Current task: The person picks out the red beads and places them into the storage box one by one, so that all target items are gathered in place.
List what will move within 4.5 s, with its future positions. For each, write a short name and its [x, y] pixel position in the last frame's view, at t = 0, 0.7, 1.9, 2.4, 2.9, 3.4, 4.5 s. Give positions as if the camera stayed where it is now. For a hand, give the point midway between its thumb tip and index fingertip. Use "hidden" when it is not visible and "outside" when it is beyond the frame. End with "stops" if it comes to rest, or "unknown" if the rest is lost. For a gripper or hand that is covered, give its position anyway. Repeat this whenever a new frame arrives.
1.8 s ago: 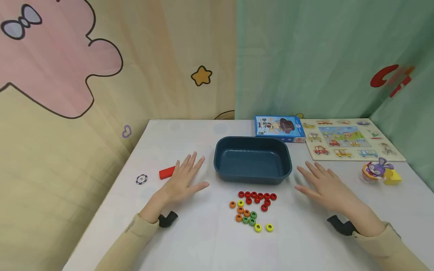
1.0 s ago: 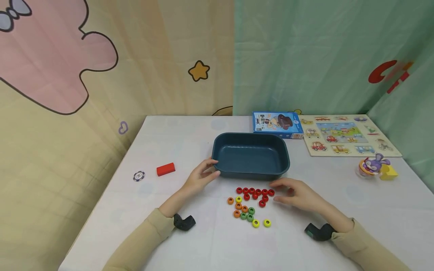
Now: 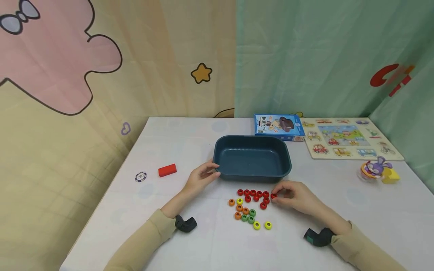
red bead: [274, 196] [229, 144] [226, 158] stops
red bead: [266, 194] [266, 194] [266, 194] [266, 194] [266, 194] [265, 195] [233, 141]
right hand: [271, 198] [229, 145] [230, 151] [270, 186] [270, 195] [265, 195] [232, 141]

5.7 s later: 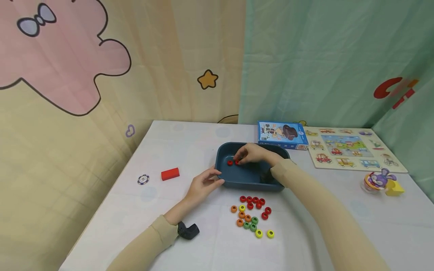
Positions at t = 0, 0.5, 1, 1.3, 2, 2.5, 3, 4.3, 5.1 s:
red bead: [268, 210] [268, 210] [268, 210] [268, 210] [268, 210] [270, 177] [242, 151] [246, 163] [246, 163]
right hand: [235, 162] [253, 152] [273, 200] [271, 205] [267, 211] [270, 178] [241, 152] [255, 149] [264, 216]

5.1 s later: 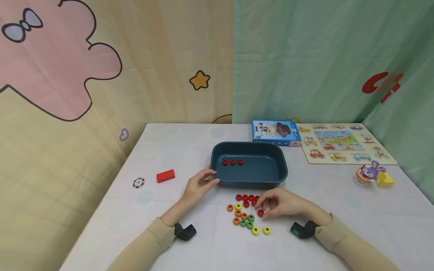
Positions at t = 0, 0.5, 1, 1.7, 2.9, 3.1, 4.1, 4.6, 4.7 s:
red bead: [260, 213] [261, 202] [244, 146] [247, 161] stops
red bead: [257, 198] [257, 198] [257, 198] [257, 198] [257, 198] [257, 198] [256, 148] [252, 158] [253, 159]
right hand: [260, 213] [260, 202] [244, 146] [245, 162] [259, 199] [257, 201] [256, 152] [251, 159] [251, 160]

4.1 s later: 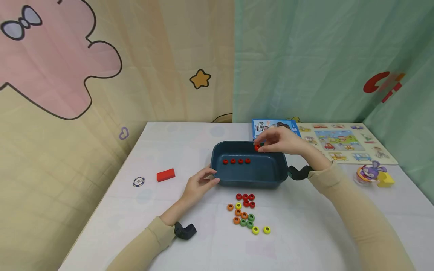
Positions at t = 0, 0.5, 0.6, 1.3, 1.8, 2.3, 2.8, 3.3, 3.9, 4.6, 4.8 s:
red bead: [257, 148] [253, 158] stops
red bead: [252, 205] [252, 205] [252, 205] [252, 205] [252, 205] [252, 205] [241, 166] [226, 161] [225, 169] stops
right hand: [257, 151] [251, 159] [251, 159] [253, 154] [255, 187] [251, 207] [240, 167] [222, 160] [223, 168] [231, 157] [246, 173]

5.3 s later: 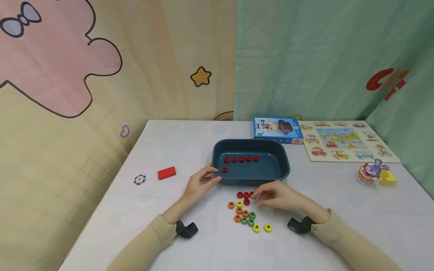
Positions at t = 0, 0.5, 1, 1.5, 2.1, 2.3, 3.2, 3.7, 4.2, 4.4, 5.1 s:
red bead: [252, 194] [252, 194] [254, 198] [255, 183] [236, 162] [234, 166] stops
right hand: [255, 202] [251, 198] [251, 201] [253, 184] [233, 163] [233, 166] [239, 155] [249, 196] [244, 204] stops

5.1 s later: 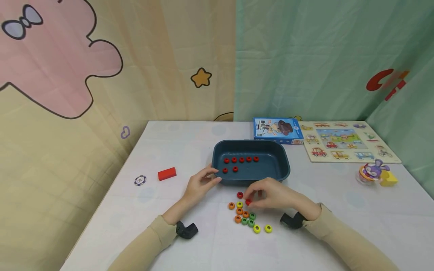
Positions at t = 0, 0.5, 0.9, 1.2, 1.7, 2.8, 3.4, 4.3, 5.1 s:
red bead: [249, 202] [246, 155] [243, 165] [244, 166] stops
red bead: [246, 196] [246, 196] [246, 196] [246, 196] [246, 196] [246, 196] [249, 203] [252, 160] [253, 168]
right hand: [246, 203] [243, 156] [240, 164] [241, 167] [241, 155] [245, 201] [247, 207] [249, 163] [250, 167]

